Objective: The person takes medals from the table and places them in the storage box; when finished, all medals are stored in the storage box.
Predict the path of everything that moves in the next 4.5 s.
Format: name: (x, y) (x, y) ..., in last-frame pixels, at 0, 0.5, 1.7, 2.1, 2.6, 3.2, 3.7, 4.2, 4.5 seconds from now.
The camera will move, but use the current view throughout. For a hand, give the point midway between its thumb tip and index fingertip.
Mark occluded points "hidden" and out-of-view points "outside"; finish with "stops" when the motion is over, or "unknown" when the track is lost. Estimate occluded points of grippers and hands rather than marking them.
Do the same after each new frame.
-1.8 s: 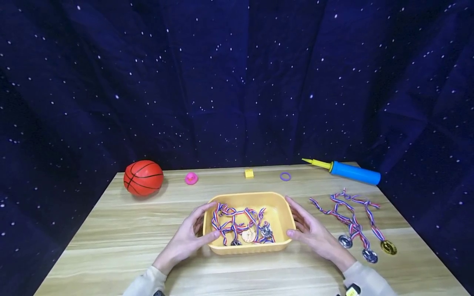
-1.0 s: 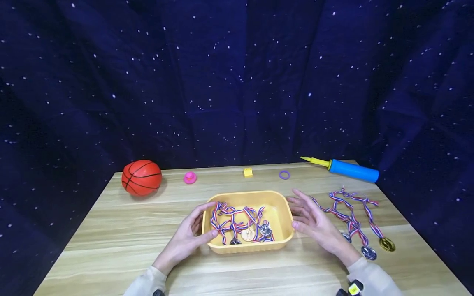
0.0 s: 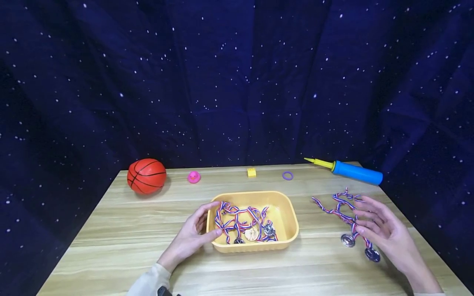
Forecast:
silver medal with striped ribbon: (347, 240) (347, 240) (347, 240) (345, 237) (347, 232) (343, 211) (341, 186) (329, 159) (307, 158)
right hand: (352, 211) (346, 228) (339, 238) (338, 232) (341, 225) (335, 206) (333, 183) (322, 157) (300, 154)

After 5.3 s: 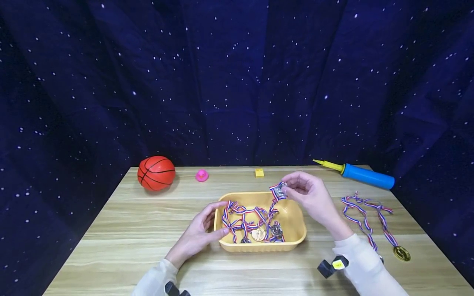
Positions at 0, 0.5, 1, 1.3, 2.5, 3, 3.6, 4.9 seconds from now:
silver medal with striped ribbon: (284, 188) (271, 208) (266, 221) (265, 227) (266, 235) stops
right hand: (277, 185) (267, 203) (263, 216) (261, 221) (296, 173) (336, 174) (362, 200) (363, 246)

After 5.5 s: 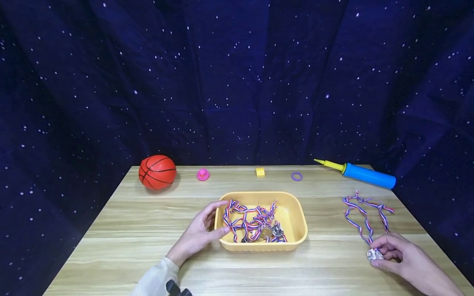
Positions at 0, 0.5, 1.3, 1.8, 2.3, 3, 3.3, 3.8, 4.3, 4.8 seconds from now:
silver medal with striped ribbon: (374, 255) (368, 245) (368, 233) (370, 217) (362, 192) (340, 163) (328, 152) (304, 159) (292, 183) (281, 204)
right hand: (363, 251) (356, 240) (356, 230) (357, 217) (348, 192) (327, 163) (316, 152) (295, 158) (284, 182) (274, 201)

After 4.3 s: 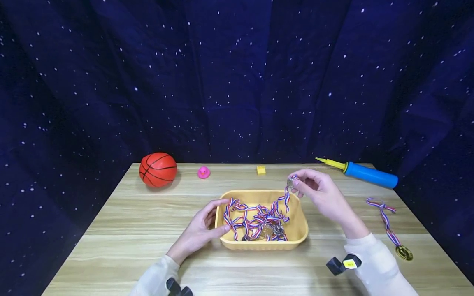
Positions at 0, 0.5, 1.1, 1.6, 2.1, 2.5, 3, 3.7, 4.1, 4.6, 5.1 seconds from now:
silver medal with striped ribbon: (293, 183) (282, 203) (277, 217) (277, 227) stops
right hand: (285, 181) (275, 200) (273, 212) (273, 221) (271, 205) (278, 188) (309, 178) (371, 200) (382, 212) (389, 221) (390, 231)

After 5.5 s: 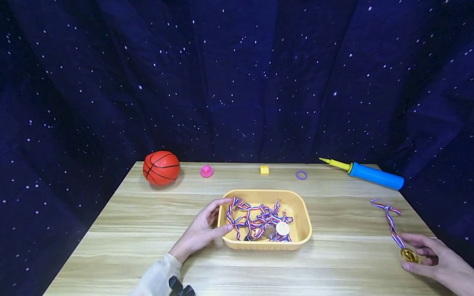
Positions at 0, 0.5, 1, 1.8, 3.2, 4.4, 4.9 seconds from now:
gold medal with striped ribbon: (410, 256) (406, 253) (392, 244) (375, 234) (343, 197) (286, 171) (271, 183)
right hand: (393, 245) (392, 249) (383, 241) (368, 226) (336, 198) (281, 172) (266, 181)

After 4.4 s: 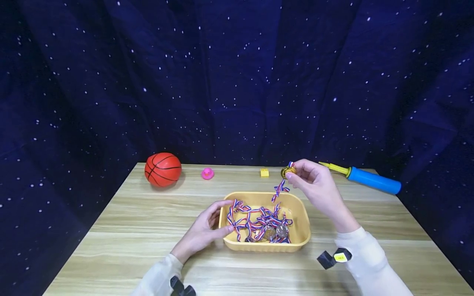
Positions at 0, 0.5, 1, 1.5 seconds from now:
gold medal with striped ribbon: (288, 173) (273, 184) (263, 197) (253, 220)
right hand: (282, 174) (267, 183) (258, 194) (252, 211)

